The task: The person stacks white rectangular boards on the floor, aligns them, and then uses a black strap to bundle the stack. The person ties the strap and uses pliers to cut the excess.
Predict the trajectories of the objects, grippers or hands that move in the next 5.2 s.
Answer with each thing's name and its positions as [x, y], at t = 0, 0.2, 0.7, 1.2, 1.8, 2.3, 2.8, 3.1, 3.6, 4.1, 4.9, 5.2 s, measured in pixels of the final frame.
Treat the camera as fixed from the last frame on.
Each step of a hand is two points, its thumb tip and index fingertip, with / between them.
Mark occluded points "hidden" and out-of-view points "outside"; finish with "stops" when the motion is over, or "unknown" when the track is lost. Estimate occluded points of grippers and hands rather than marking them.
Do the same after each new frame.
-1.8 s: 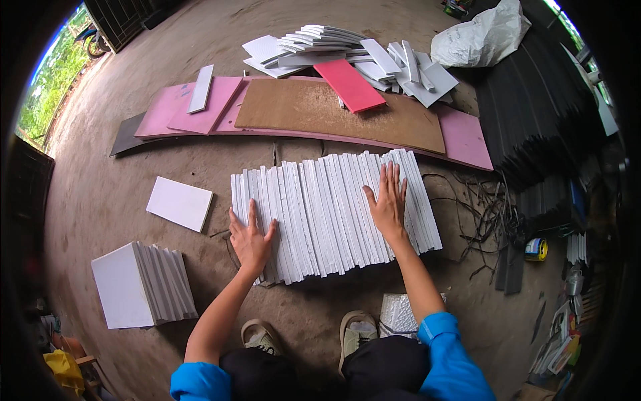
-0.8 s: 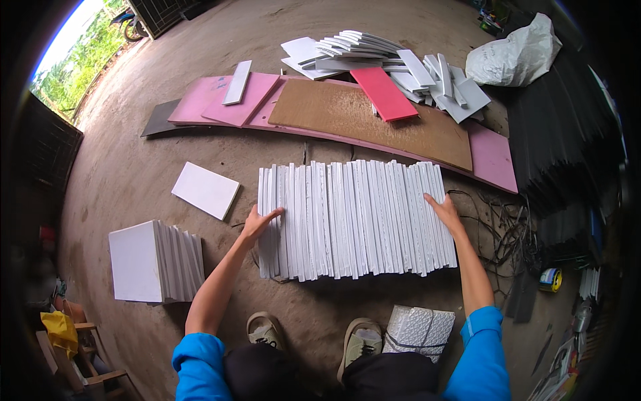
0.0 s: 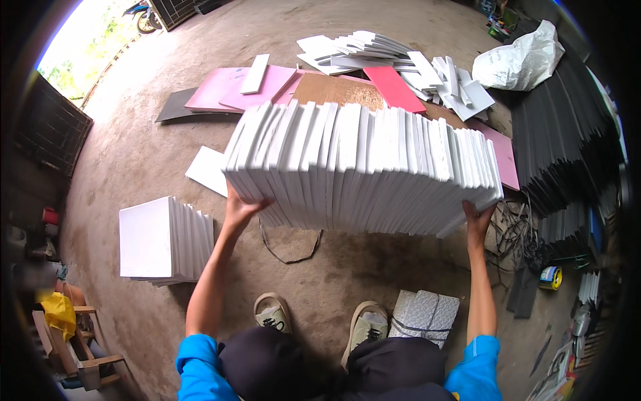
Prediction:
large stack of white rectangular boards: [361, 168] [361, 179] [362, 182] [353, 183] [364, 179] [441, 177] [408, 157] [376, 145] [398, 137] [393, 134] [440, 158] [446, 165]
left hand: [272, 202]/[250, 171] [277, 216]/[259, 186] [288, 171]/[255, 140] [226, 204]/[241, 193] [238, 207]/[254, 195] [316, 181]/[344, 180] [333, 182]/[330, 184] [304, 169]/[307, 171] [409, 131]/[392, 68] [425, 124]/[412, 86] [473, 182]/[489, 133] [469, 182]/[490, 137]
right hand: [462, 200]/[482, 188] [445, 230]/[461, 206] [455, 171]/[472, 162] [468, 201]/[461, 193] [480, 203]/[475, 195] [560, 136]/[555, 140] [446, 95]/[462, 82] [407, 88]/[425, 66] [446, 89]/[462, 69] [441, 89]/[462, 68] [500, 127]/[492, 114] [503, 139]/[494, 126]

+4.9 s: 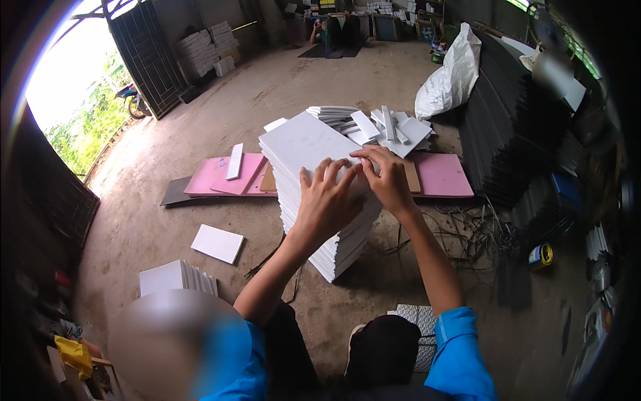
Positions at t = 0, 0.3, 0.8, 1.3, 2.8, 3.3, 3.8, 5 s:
large stack of white rectangular boards: [322, 195] [337, 199] [361, 197] [357, 192] [277, 202] [267, 204] [281, 215] [255, 213]
long black strap: [295, 281] [295, 281] [295, 281] [396, 234] [364, 156] [330, 163] [198, 264] [223, 240]
left hand: [360, 202]/[357, 168] [358, 203]/[358, 170] [347, 207]/[356, 168] [344, 210]/[352, 172] [318, 162]/[309, 150] [278, 190]/[275, 184] [310, 287]/[301, 282] [247, 223]/[239, 227]
right hand: [366, 159]/[359, 153] [372, 166]/[363, 161] [393, 224]/[392, 218] [382, 255]/[382, 250] [321, 148]/[336, 140] [318, 144]/[334, 136] [337, 139]/[356, 134] [326, 145]/[343, 140]

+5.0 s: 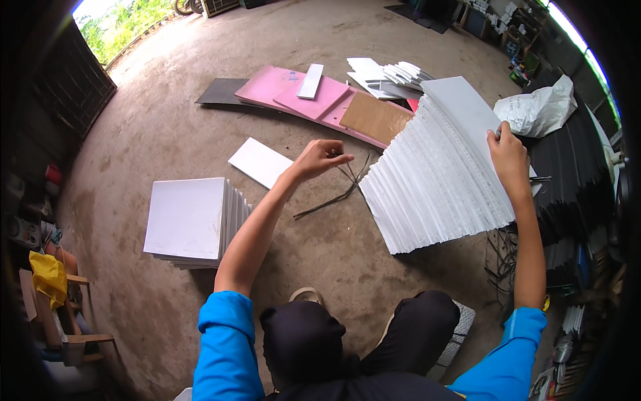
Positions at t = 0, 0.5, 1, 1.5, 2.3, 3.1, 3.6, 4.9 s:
large stack of white rectangular boards: [441, 175] [453, 156] [463, 144] [466, 144] [466, 146] [462, 156] stops
long black strap: [351, 182] [363, 163] [366, 152] [381, 154] [384, 150] [393, 107] [549, 118] [544, 87]
left hand: [353, 163]/[336, 163] [350, 159]/[340, 148] [330, 213]/[323, 197] [348, 233]/[331, 218] [365, 161]/[341, 146] [379, 18]/[344, 17] outside [574, 77]/[581, 107]
right hand: [491, 132]/[502, 136] [487, 143]/[498, 144] [479, 155]/[489, 155] [479, 158]/[488, 156] [480, 160]/[487, 159] [469, 166]/[476, 162] [519, 142]/[507, 148] [526, 89]/[512, 90]

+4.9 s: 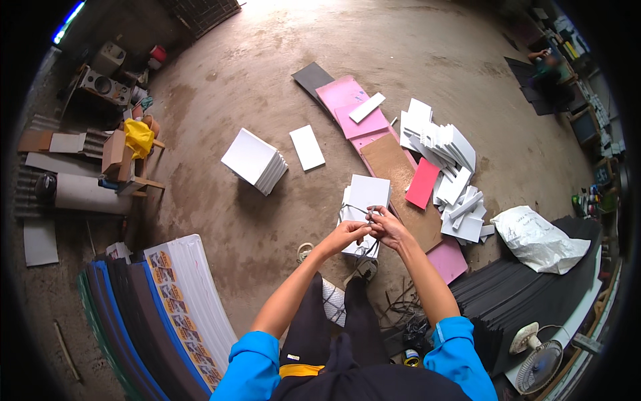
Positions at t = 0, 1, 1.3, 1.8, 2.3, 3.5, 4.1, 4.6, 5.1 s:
long black strap: [365, 219] [358, 225] [361, 224] [372, 202] [353, 210] [381, 215] [377, 224] [375, 226] [368, 224]
left hand: [370, 228]/[367, 239] [355, 217]/[355, 214] [354, 216]/[353, 214] [339, 207]/[332, 208] [341, 208]/[334, 211] [354, 198]/[347, 201] [374, 206]/[366, 208] [372, 220]/[372, 216] [363, 208]/[364, 200]
right hand: [371, 213]/[370, 208] [363, 226]/[364, 213] [367, 220]/[370, 211] [426, 190]/[439, 186] [350, 222]/[346, 205] [412, 228]/[423, 231] [401, 246]/[410, 246] [372, 232]/[370, 233] [370, 247]/[365, 249]

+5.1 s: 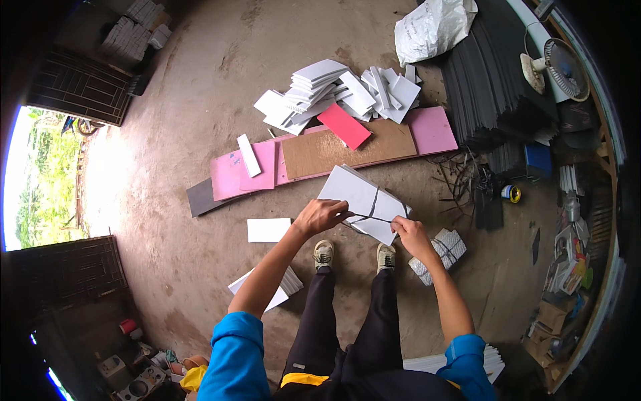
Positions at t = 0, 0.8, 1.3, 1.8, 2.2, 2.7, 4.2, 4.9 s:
long black strap: [370, 216] [360, 211] [353, 207] [353, 200] [361, 206] [361, 208] [368, 214] [370, 210]
left hand: [351, 215]/[343, 211] [311, 188]/[303, 187] [304, 170]/[306, 176] [338, 201]/[333, 197] [349, 200]/[342, 199] [347, 198]/[341, 195] [337, 220]/[339, 197] [363, 201]/[352, 194]
right hand: [394, 222]/[394, 227] [408, 237]/[408, 242] [417, 246]/[421, 254] [376, 222]/[383, 210] [373, 218]/[373, 218] [379, 222]/[381, 222] [390, 233]/[392, 235] [395, 227]/[397, 229]

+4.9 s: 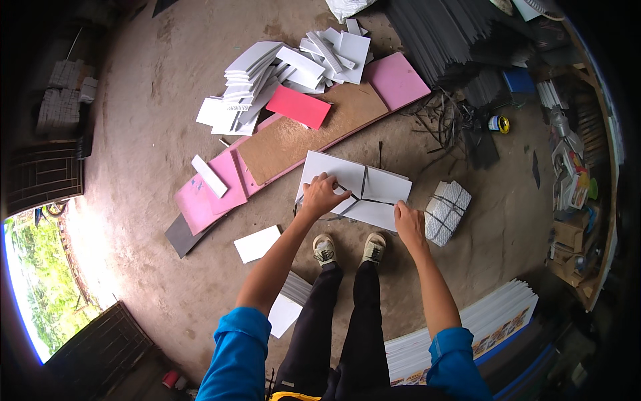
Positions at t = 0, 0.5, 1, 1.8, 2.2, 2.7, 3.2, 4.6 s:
large stack of white rectangular boards: [356, 191] [356, 191] [356, 191] [356, 191] [356, 191] [356, 191] [356, 191] [362, 146]
long black strap: [360, 198] [356, 201] [350, 193] [349, 195] [352, 200] [344, 192] [351, 169] [377, 104]
left hand: [348, 192]/[333, 187] [331, 183]/[324, 189] [302, 183]/[289, 191] [294, 241]/[294, 246] [274, 245]/[276, 248] [251, 179]/[253, 182] [267, 139]/[267, 139] [302, 184]/[305, 179]
right hand: [394, 207]/[397, 209] [393, 210]/[397, 214] [407, 206]/[411, 210] [408, 210]/[415, 212] [404, 215]/[410, 218] [412, 200]/[417, 202] [414, 191]/[415, 189] [378, 192]/[376, 187]

